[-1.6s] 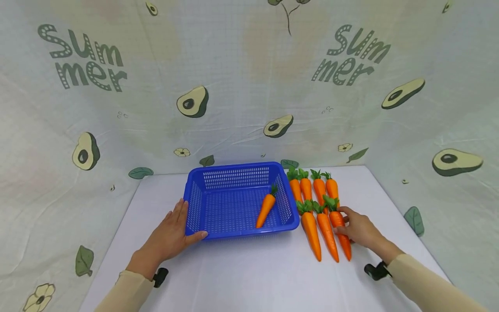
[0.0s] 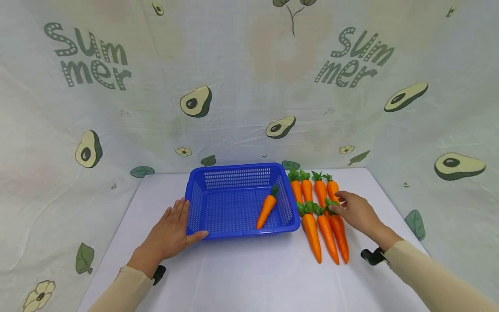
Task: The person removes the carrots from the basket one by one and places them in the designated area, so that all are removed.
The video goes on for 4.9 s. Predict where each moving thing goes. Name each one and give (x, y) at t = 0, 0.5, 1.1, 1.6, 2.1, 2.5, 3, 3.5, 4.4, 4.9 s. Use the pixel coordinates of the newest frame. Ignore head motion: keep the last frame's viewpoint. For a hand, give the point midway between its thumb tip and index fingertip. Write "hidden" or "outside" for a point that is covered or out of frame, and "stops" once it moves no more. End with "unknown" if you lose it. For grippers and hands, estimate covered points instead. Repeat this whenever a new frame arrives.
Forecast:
orange toy carrot with dark green leaves: (267, 208) (267, 208) (264, 208) (264, 209) (264, 208) (258, 204) (261, 195) (272, 191) (298, 184) (315, 180)
right hand: (335, 203) (277, 183) (265, 200) (267, 203) (268, 203) (265, 200) (270, 192) (277, 190) (303, 184) (314, 173)

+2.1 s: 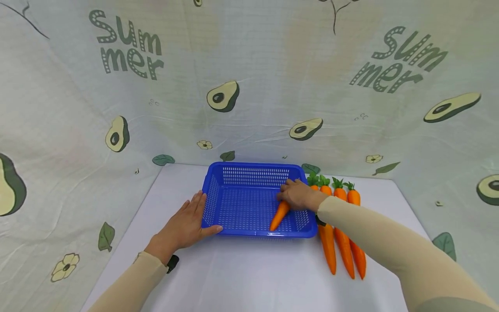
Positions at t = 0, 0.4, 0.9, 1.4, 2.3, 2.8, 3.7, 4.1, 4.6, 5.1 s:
orange toy carrot with dark green leaves: (281, 211) (276, 205) (281, 198) (293, 194) (321, 191) (340, 188) (379, 223) (380, 244) stops
right hand: (286, 205) (283, 202) (290, 195) (298, 194) (326, 191) (340, 181) (379, 214) (383, 236) stops

